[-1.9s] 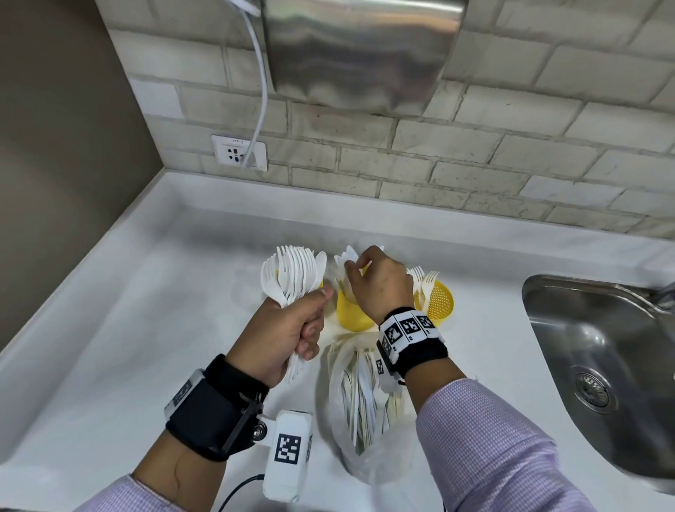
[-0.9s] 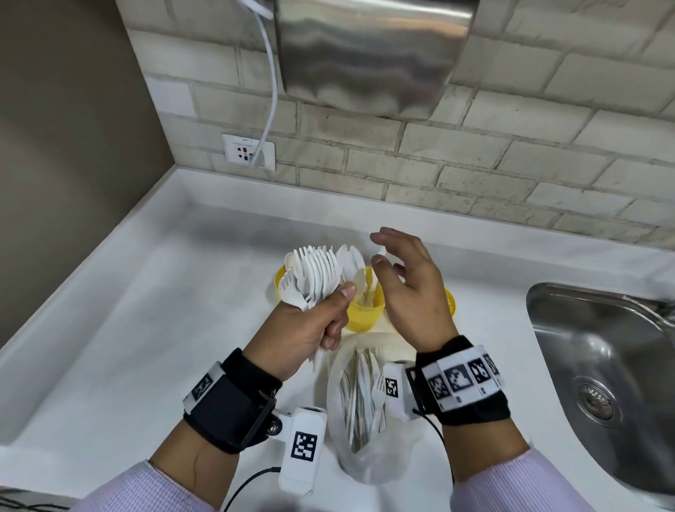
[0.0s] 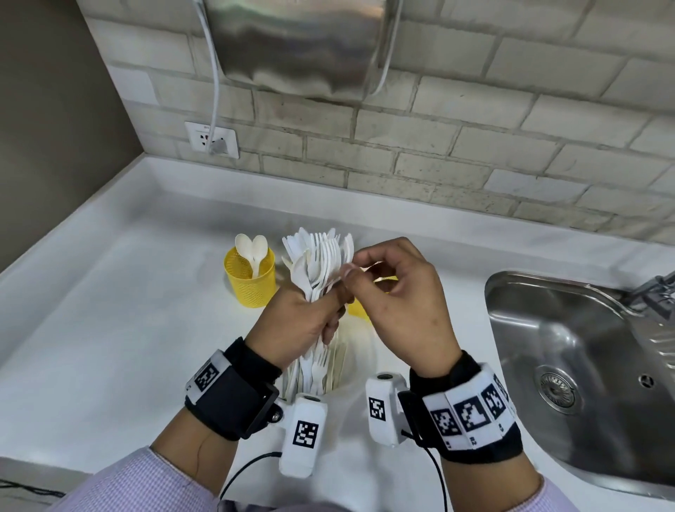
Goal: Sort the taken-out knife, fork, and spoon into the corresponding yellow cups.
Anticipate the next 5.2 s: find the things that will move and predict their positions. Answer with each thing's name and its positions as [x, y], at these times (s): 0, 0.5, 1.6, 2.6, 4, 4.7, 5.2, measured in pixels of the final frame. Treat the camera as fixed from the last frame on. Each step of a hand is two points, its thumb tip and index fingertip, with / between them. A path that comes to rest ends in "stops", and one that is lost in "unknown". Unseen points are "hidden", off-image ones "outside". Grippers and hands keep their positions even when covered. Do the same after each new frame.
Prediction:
bunch of white plastic spoons and forks: [321, 270] [330, 270] [351, 298] [365, 314] [335, 269] [359, 281] [368, 277]
bunch of white plastic forks: hidden hidden [404, 247] [414, 271] [385, 294] [411, 259] [434, 244]
left hand: [349, 275]/[343, 296] [360, 276]/[362, 291] [383, 305]/[361, 331] [389, 327]/[361, 349] [371, 279]/[365, 292] [384, 293]/[390, 275] [392, 298]/[389, 271]
right hand: [344, 268]/[351, 266] [357, 263]/[361, 265] [384, 263]/[375, 250] [370, 288]/[383, 300] [375, 313]/[372, 331] [376, 281]/[379, 280] [400, 266]/[407, 271]

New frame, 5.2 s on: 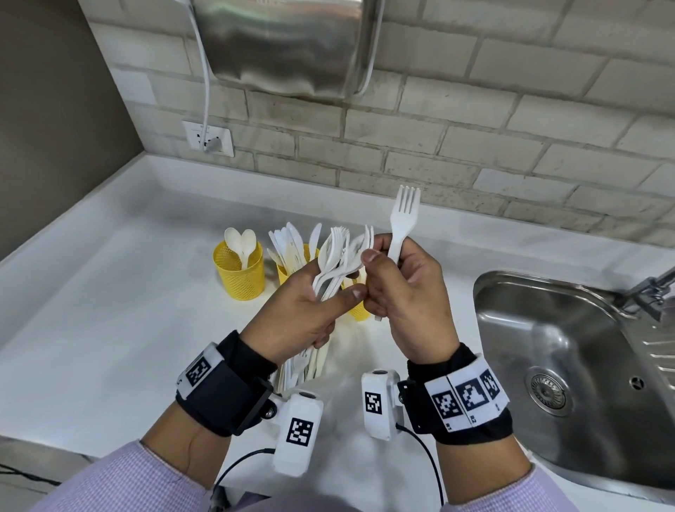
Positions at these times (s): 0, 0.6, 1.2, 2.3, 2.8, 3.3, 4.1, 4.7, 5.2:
bunch of white plastic spoons and forks: [337, 264] [331, 253] [337, 259] [313, 264] [258, 250] [229, 255] [186, 251] [190, 255] [180, 260]
bunch of white plastic forks: [399, 232] [378, 244] [376, 242] [372, 253] [314, 239] [298, 232] [275, 236] [266, 235] [243, 239]
left hand: [360, 285]/[360, 260] [349, 259]/[347, 285] [352, 266]/[355, 286] [328, 267]/[349, 270] [279, 262]/[295, 254] [251, 269]/[263, 238] [212, 261]/[204, 276] [209, 273]/[219, 273] [199, 282]/[215, 288]
right hand: [367, 253]/[373, 258] [358, 251]/[360, 263] [375, 242]/[343, 250] [334, 264]/[342, 274] [271, 256]/[285, 255] [264, 246]/[262, 247] [240, 235]/[245, 246] [229, 239]/[237, 240] [214, 230]/[210, 243]

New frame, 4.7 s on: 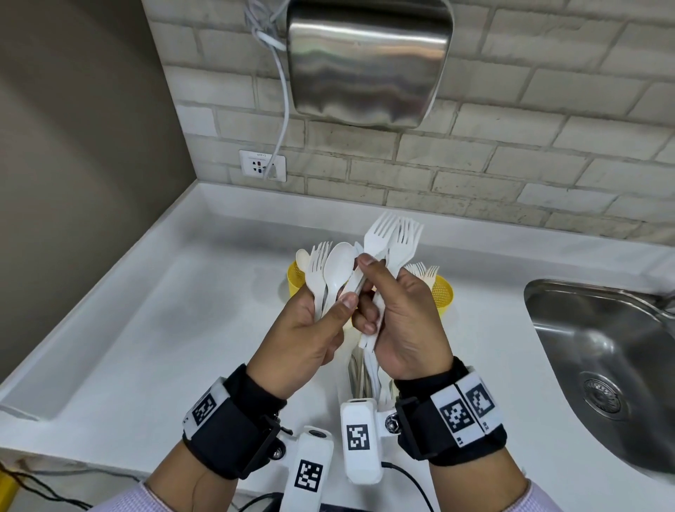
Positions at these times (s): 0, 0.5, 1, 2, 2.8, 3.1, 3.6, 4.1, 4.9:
bunch of white plastic spoons and forks: [331, 277] [334, 282] [331, 288] [324, 290] [344, 287] [341, 288] [361, 302] [352, 299] [364, 299]
bunch of white plastic forks: [394, 255] [386, 260] [410, 264] [409, 250] [416, 242] [448, 227] [401, 247] [420, 223] [436, 235]
left hand: [349, 293]/[360, 293] [356, 301]/[365, 307] [342, 295]/[358, 320] [334, 294]/[347, 333] [353, 290]/[365, 335] [352, 293]/[345, 336] [373, 307]/[358, 342] [355, 310]/[348, 331] [360, 297]/[369, 323]
right hand: [361, 261]/[362, 261] [371, 253]/[343, 265] [406, 244]/[393, 260] [366, 249]/[375, 261] [403, 224]/[386, 261] [428, 212]/[422, 232] [380, 251]/[348, 270] [374, 223]/[371, 239] [427, 214]/[419, 233]

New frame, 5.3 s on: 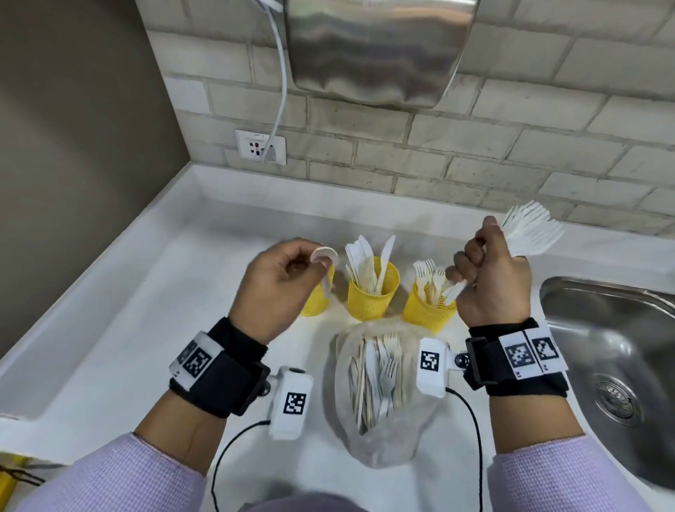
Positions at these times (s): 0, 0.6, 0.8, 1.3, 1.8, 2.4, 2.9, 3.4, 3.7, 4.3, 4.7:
bunch of white plastic forks: [508, 243] [490, 249] [490, 251] [458, 253] [483, 259] [506, 247] [458, 270] [449, 291] [434, 289] stops
left hand: [325, 260]/[330, 261] [308, 254]/[306, 248] [328, 243]/[316, 223] [421, 305]/[424, 286] [401, 258]/[417, 278] [410, 294]/[404, 277] [399, 302]/[396, 278] [383, 300]/[389, 295] [383, 299]/[389, 294] [378, 298]/[384, 294] [375, 294]/[380, 285]
right hand: [484, 221]/[482, 241] [477, 231]/[465, 252] [475, 233]/[467, 247] [440, 232]/[403, 245] [452, 240]/[444, 257] [483, 223]/[467, 264] [435, 257]/[454, 250] [427, 287]/[462, 265] [459, 272]/[456, 259] [422, 306]/[468, 262] [448, 309]/[473, 278]

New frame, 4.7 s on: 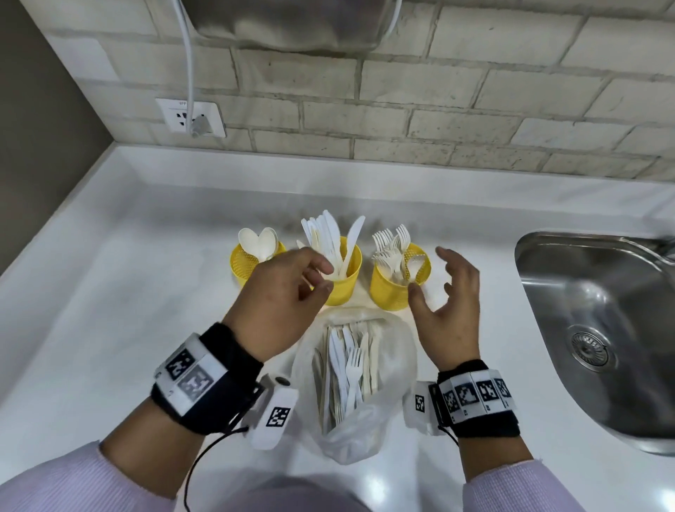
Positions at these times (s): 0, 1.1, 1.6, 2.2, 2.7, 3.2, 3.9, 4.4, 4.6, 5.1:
clear plastic bag of cutlery: [353, 382] [336, 395] [340, 385] [350, 381] [355, 387] [360, 387] [363, 389] [360, 379] [358, 378] [355, 387]
bunch of mixed white plastic cutlery: [346, 372] [346, 372] [330, 362] [337, 362] [341, 366] [342, 363] [344, 364] [337, 357] stops
left hand: [325, 284]/[330, 273] [310, 386]/[286, 398] [326, 381]/[305, 388] [328, 383]/[311, 395] [335, 386]/[320, 397] [346, 388]/[336, 381] [366, 407]/[373, 392] [351, 394]/[337, 372] [351, 387]/[331, 369] [352, 398]/[334, 371]
right hand: [413, 288]/[438, 252] [356, 413]/[367, 430] [333, 385]/[348, 399] [341, 384]/[363, 402] [351, 383]/[370, 405] [355, 385]/[378, 405] [361, 385]/[364, 386] [367, 379]/[370, 387] [364, 371]/[370, 371] [358, 377]/[383, 388]

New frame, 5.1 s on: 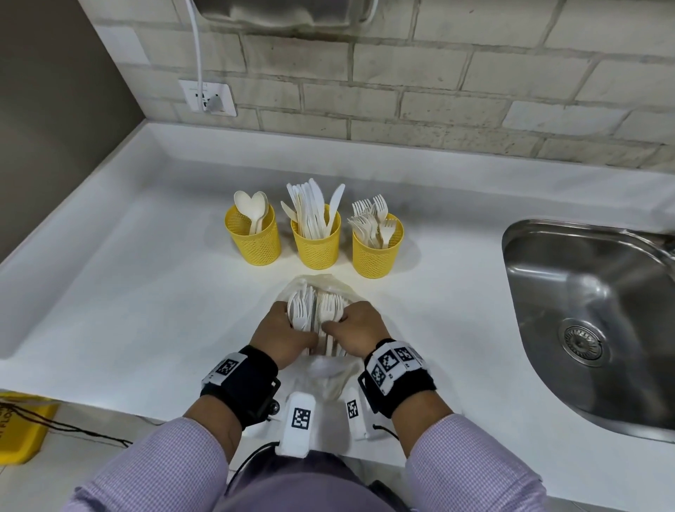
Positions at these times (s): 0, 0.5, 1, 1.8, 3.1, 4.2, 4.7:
clear plastic bag of cutlery: [322, 336] [323, 336] [324, 338] [319, 332] [316, 322] [333, 320] [336, 319]
bunch of mixed white plastic cutlery: [310, 315] [312, 314] [313, 317] [292, 309] [244, 262] [275, 291] [273, 286]
left hand: [316, 343]/[307, 323] [317, 344]/[317, 334] [324, 336]/[323, 328] [309, 331]/[306, 324] [271, 251]/[266, 248] [284, 308]/[270, 316] [288, 297]/[283, 312]
right hand: [325, 327]/[343, 336] [335, 320]/[350, 327] [336, 318]/[339, 320] [355, 324]/[358, 298] [372, 315]/[369, 304] [311, 289]/[308, 289] [305, 296]/[307, 291]

